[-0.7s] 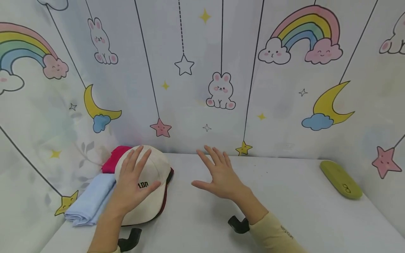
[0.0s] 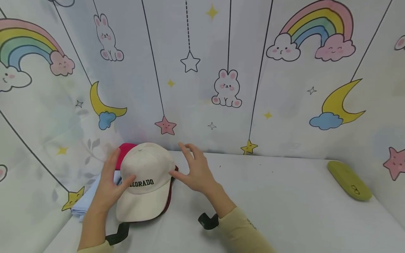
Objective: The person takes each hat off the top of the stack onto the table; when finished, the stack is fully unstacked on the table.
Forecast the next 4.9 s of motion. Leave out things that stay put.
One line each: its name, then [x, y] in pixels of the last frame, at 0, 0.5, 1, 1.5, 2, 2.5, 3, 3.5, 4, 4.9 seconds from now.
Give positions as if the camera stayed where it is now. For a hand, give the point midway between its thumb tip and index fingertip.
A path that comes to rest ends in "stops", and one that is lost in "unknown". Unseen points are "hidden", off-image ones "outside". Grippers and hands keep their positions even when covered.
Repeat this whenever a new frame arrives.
cream COLORADO baseball cap: [146, 180] [146, 180] [143, 179] [144, 179] [143, 178] [140, 171] [150, 164] [174, 157] [196, 158] [203, 167]
left hand: [127, 163] [122, 169] [123, 178] [126, 185] [126, 186] [123, 176] [134, 168] [160, 159] [183, 161] [191, 170]
right hand: [175, 158] [161, 161] [159, 167] [158, 169] [157, 168] [156, 161] [167, 152] [193, 148] [214, 149] [218, 159]

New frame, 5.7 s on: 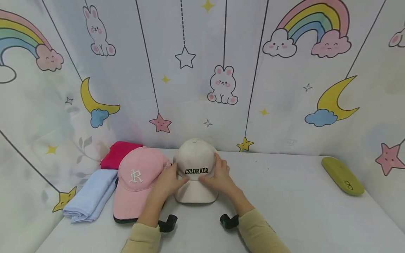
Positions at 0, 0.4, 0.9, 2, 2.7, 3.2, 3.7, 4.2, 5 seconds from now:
left hand: [184, 171] [181, 162] [163, 156] [122, 168] [124, 180] [125, 182] [124, 184] [125, 183] [122, 176]
right hand: [209, 166] [208, 166] [207, 166] [206, 162] [207, 158] [186, 155] [157, 172] [154, 173] [153, 167]

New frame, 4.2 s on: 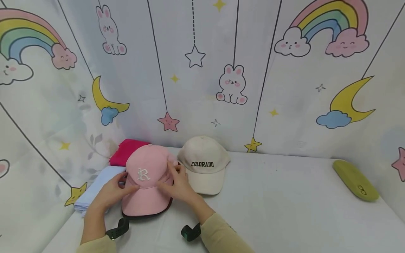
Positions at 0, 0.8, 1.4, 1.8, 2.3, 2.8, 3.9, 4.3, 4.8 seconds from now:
pink baseball cap: [147, 179] [145, 173] [146, 165] [145, 159] [156, 153] [182, 154] [243, 154] [255, 159] [256, 164]
left hand: [134, 181] [131, 173] [129, 164] [128, 158] [141, 154] [166, 154] [230, 153] [240, 158] [242, 166]
right hand: [162, 171] [161, 166] [166, 160] [163, 152] [175, 146] [200, 148] [261, 148] [272, 151] [273, 158]

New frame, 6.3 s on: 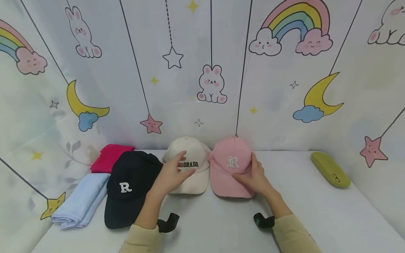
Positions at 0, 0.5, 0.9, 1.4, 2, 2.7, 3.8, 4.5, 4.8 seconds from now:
black baseball cap with white R: [132, 188] [132, 188] [132, 188] [132, 188] [132, 188] [132, 188] [123, 184] [118, 173] [116, 168]
left hand: [192, 160] [162, 159] [126, 157] [106, 162] [112, 179] [114, 186] [114, 187] [110, 177] [112, 171]
right hand: [246, 164] [245, 162] [245, 161] [244, 158] [219, 148] [163, 160] [145, 179] [144, 168] [147, 162]

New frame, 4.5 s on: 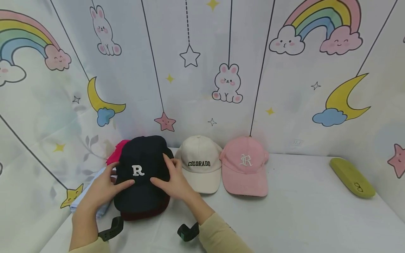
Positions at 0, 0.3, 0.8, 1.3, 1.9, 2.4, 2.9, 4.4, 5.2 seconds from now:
black baseball cap with white R: [143, 172] [145, 167] [155, 161] [180, 154] [217, 149] [249, 148] [274, 150] [299, 169] [292, 166]
left hand: [126, 172] [127, 166] [138, 161] [163, 155] [201, 150] [233, 147] [256, 148] [287, 171] [261, 171]
right hand: [158, 165] [161, 160] [171, 153] [196, 149] [234, 145] [268, 145] [293, 147] [319, 164] [311, 169]

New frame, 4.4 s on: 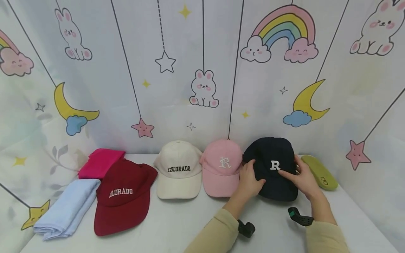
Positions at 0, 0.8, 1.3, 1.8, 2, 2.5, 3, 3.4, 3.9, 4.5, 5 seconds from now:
left hand: [262, 170] [238, 172] [188, 168] [151, 170] [135, 169] [103, 178] [107, 188] [108, 191] [110, 191] [108, 193] [108, 195]
right hand: [289, 161] [283, 166] [281, 164] [279, 162] unknown

